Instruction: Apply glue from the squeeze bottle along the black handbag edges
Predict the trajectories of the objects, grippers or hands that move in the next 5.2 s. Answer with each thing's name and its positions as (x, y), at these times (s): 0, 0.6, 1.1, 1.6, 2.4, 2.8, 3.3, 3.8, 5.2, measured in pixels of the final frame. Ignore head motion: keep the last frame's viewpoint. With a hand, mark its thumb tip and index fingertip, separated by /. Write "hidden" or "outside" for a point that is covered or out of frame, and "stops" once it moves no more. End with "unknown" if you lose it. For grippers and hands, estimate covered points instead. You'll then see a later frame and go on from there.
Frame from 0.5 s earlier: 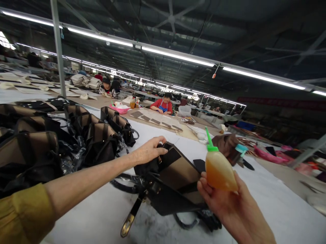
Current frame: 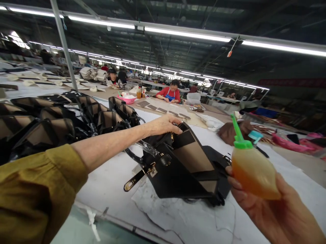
squeeze bottle of amber glue with green nozzle: (253, 171) (234, 181) (219, 174) (215, 169) (215, 175) (214, 173) (216, 177) (223, 181) (208, 191)
black handbag with tan sides and gold clasp: (178, 166) (148, 189) (143, 188) (144, 188) (144, 189) (144, 189) (145, 192) (147, 182) (147, 182)
left hand: (182, 135)/(183, 133) (171, 162)/(170, 162) (169, 164)/(170, 162) (168, 165)/(170, 163) (169, 166)/(171, 165) (169, 166)/(170, 164) (170, 169)/(170, 165) (170, 165)/(171, 162) (170, 168)/(173, 162)
right hand: (267, 170)/(245, 159) (234, 188)/(237, 165) (223, 180)/(226, 161) (222, 175)/(221, 157) (225, 181)/(219, 164) (223, 179)/(217, 162) (224, 183)/(222, 165) (227, 188)/(226, 168) (209, 197)/(209, 180)

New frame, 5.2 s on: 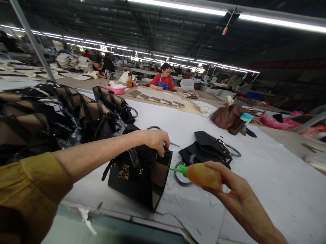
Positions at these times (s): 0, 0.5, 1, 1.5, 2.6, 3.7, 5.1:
squeeze bottle of amber glue with green nozzle: (203, 176) (200, 186) (194, 194) (191, 200) (195, 192) (193, 196) (193, 198)
black handbag with tan sides and gold clasp: (140, 173) (140, 173) (140, 174) (141, 173) (130, 190) (126, 202) (126, 207)
left hand: (163, 157)/(167, 150) (164, 157)/(167, 152) (163, 158)/(168, 152) (163, 160)/(167, 153) (160, 176)/(161, 168) (155, 185)/(159, 178) (153, 195)/(164, 186)
right hand: (204, 182)/(204, 165) (201, 192)/(201, 175) (196, 199)/(197, 183) (193, 206)/(193, 189) (197, 195)/(199, 179) (194, 200)/(193, 184) (195, 198)/(193, 184)

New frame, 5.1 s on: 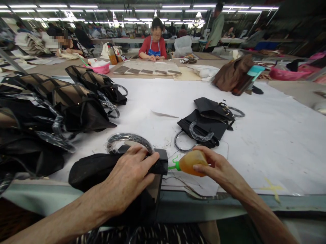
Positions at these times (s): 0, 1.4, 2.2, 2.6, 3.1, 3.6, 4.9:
squeeze bottle of amber glue with green nozzle: (193, 163) (193, 170) (198, 183) (202, 192) (204, 194) (205, 198) (215, 225)
right hand: (194, 164)/(193, 151) (196, 171)/(193, 155) (203, 185)/(193, 165) (205, 194)/(195, 173) (209, 191)/(200, 178) (208, 193)/(198, 184) (219, 222)/(209, 197)

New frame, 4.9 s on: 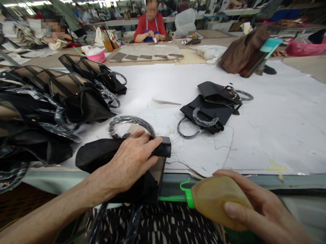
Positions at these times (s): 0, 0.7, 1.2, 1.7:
squeeze bottle of amber glue with green nozzle: (219, 201) (201, 169) (194, 156) hidden
black handbag with tan sides and gold clasp: (124, 171) (123, 170) (121, 162) (116, 148)
left hand: (153, 152)/(160, 145) (152, 154)/(160, 146) (151, 143)/(156, 137) (143, 127)/(146, 114)
right hand: (223, 198)/(213, 177) (203, 175)/(204, 156) (198, 161)/(194, 146) unknown

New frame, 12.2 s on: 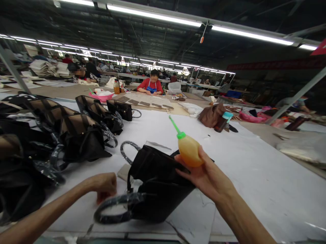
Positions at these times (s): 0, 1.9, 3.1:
squeeze bottle of amber glue with green nozzle: (190, 150) (181, 152) (183, 152)
black handbag with plastic-wrapped handles: (160, 184) (148, 185) (144, 185)
right hand: (196, 148)/(185, 146) (188, 150)/(174, 151) (188, 150)/(178, 149)

